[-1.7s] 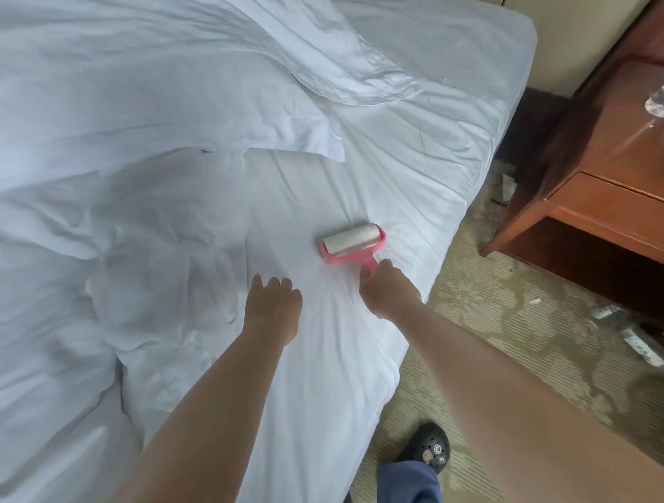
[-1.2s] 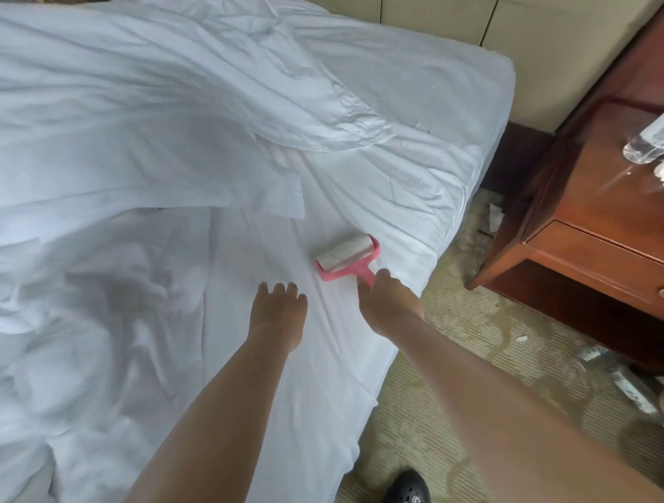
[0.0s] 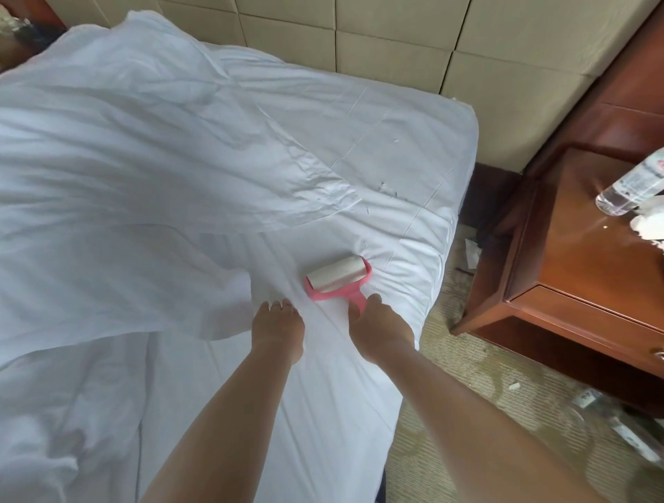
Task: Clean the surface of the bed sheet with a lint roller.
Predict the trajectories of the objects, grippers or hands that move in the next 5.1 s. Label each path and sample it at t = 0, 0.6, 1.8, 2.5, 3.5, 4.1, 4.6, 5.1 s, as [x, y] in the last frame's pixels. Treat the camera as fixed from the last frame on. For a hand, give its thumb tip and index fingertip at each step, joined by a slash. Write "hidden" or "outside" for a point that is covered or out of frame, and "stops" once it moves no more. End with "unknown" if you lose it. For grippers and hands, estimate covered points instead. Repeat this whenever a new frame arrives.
pink lint roller: [339, 280] [363, 276] [368, 284] [338, 220] [379, 293] [362, 265] [341, 226] [349, 237]
left hand: [294, 333]/[290, 296] [295, 324]/[294, 287] [306, 329]/[302, 285] [314, 308]/[292, 245] [318, 347]/[306, 300] [310, 316]/[302, 268] [302, 303]/[288, 247] [298, 299]/[291, 255]
right hand: [355, 297]/[369, 312] [377, 290]/[391, 304] [384, 296]/[397, 309] [349, 233]/[363, 247] [396, 308]/[408, 320] [376, 279]/[389, 292] [354, 241]/[366, 254] [363, 248]/[376, 262]

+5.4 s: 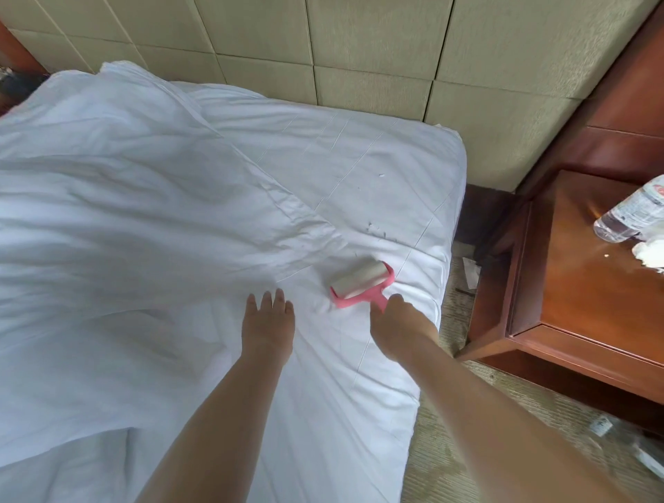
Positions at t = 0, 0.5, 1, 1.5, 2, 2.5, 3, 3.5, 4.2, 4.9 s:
pink lint roller: [362, 285] [339, 246] [351, 262] [391, 247] [375, 237] [352, 215] [351, 214] [375, 242] [358, 223] [356, 222]
white pillow in a wrinkled pillowcase: [119, 228] [119, 228] [128, 231] [133, 214] [159, 210] [167, 215] [152, 215] [125, 217] [133, 220] [141, 216]
left hand: [283, 329]/[286, 292] [274, 271]/[279, 252] [255, 285]/[255, 253] [295, 272]/[305, 268] [307, 266]/[321, 248] [296, 243]/[305, 234] [290, 252]/[306, 222] [269, 264]/[265, 273] [262, 269]/[260, 251] [272, 275]/[275, 271]
right hand: [378, 294]/[391, 310] [354, 261]/[368, 271] [370, 277]/[385, 285] [411, 255]/[424, 269] [393, 243]/[404, 254] [369, 219]/[380, 231] [371, 219]/[382, 231] [394, 247]/[408, 259] [376, 230]/[388, 241] [374, 229]/[387, 239]

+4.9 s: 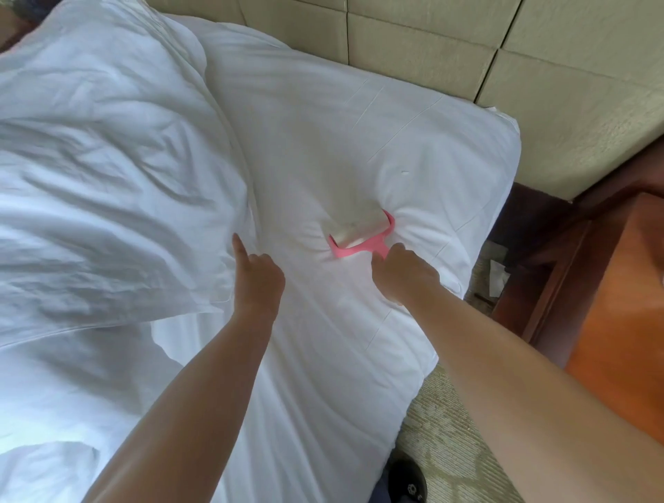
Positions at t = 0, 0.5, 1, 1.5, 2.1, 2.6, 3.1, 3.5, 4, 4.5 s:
pink lint roller: [361, 234] [373, 261] [339, 275] [298, 231] [288, 220] [322, 268] [312, 311] [278, 279] [313, 312] [365, 362]
white pillow in a wrinkled pillowcase: [104, 213] [79, 225] [48, 232] [32, 225] [53, 230] [41, 237] outside stops
left hand: [255, 284]/[261, 278] [247, 306]/[253, 289] [203, 308]/[207, 288] [171, 276]/[212, 237] [193, 289]/[221, 251] [211, 332]/[228, 291] [208, 330]/[209, 288] [195, 312]/[195, 276] [231, 350]/[230, 310] [249, 421]/[247, 386]
right hand: [380, 249]/[395, 259] [391, 278]/[409, 285] [359, 282]/[375, 287] [313, 240]/[334, 246] [306, 230]/[326, 238] [342, 280]/[363, 283] [335, 318]/[356, 319] [299, 285]/[321, 289] [335, 320]/[356, 321] [392, 368]/[411, 371]

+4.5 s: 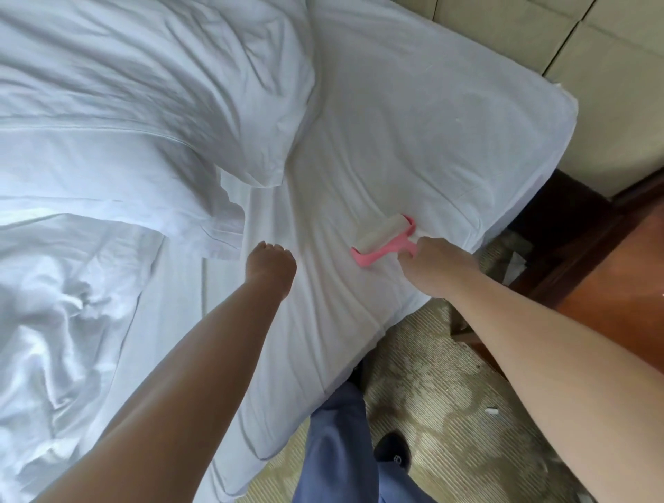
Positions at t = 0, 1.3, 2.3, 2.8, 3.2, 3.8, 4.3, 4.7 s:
pink lint roller: [383, 241] [304, 207] [352, 258] [325, 232] [303, 205] [337, 215] [375, 199] [349, 154]
left hand: [277, 270]/[280, 249] [259, 249]/[263, 223] [265, 291]/[272, 274] [256, 259]/[263, 250] [254, 244]/[260, 234] [270, 244]/[275, 235] [297, 224]/[303, 209] [297, 184]/[305, 173]
right hand: [405, 245]/[418, 261] [325, 211]/[339, 220] [370, 263]/[387, 271] [346, 236]/[362, 244] [321, 208]/[338, 215] [359, 220]/[377, 230] [389, 206]/[405, 222] [363, 158]/[376, 177]

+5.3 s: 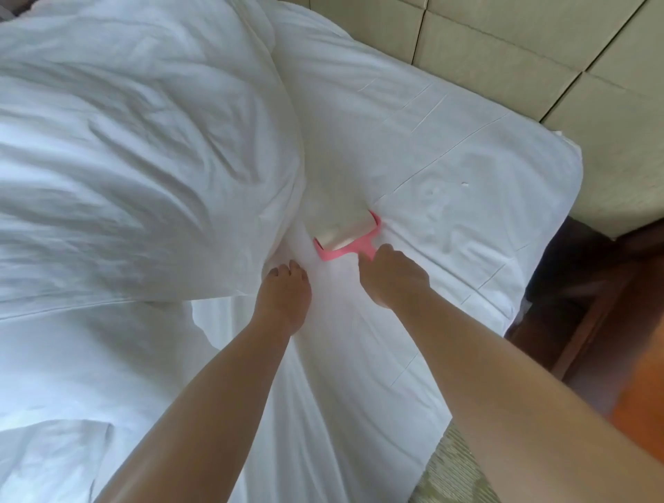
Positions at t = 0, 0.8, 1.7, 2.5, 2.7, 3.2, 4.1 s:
pink lint roller: [348, 235] [406, 211] [385, 130] [420, 189] [457, 194] [444, 178] [408, 103]
left hand: [292, 288]/[298, 256] [334, 254]/[341, 228] [370, 208]/[363, 178] [381, 260]/[372, 221] [395, 259]/[386, 225] [404, 239]/[395, 194] [377, 190]/[373, 142]
right hand: [365, 247]/[382, 262] [423, 224]/[434, 246] [396, 153]/[394, 160] [441, 195]/[448, 215] [479, 201]/[481, 221] [461, 191]/[465, 211] [418, 116]/[428, 135]

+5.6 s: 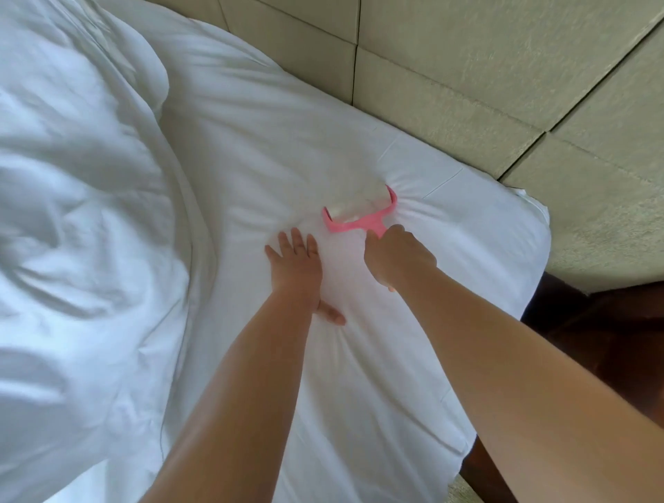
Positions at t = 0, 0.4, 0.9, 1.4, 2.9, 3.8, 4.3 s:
pink lint roller: [360, 208] [333, 155] [346, 175] [400, 267] [424, 178] [394, 201] [354, 146]
left hand: [341, 320]/[305, 231] [333, 278]/[295, 196] [333, 272]/[293, 201] [357, 339]/[329, 271] [388, 295]/[363, 208] [359, 296]/[309, 220] [354, 276]/[300, 205]
right hand: [376, 228]/[393, 244] [345, 171]/[363, 186] [359, 192]/[378, 206] [423, 288]/[438, 301] [434, 198]/[445, 219] [412, 222]/[428, 237] [370, 158]/[385, 174]

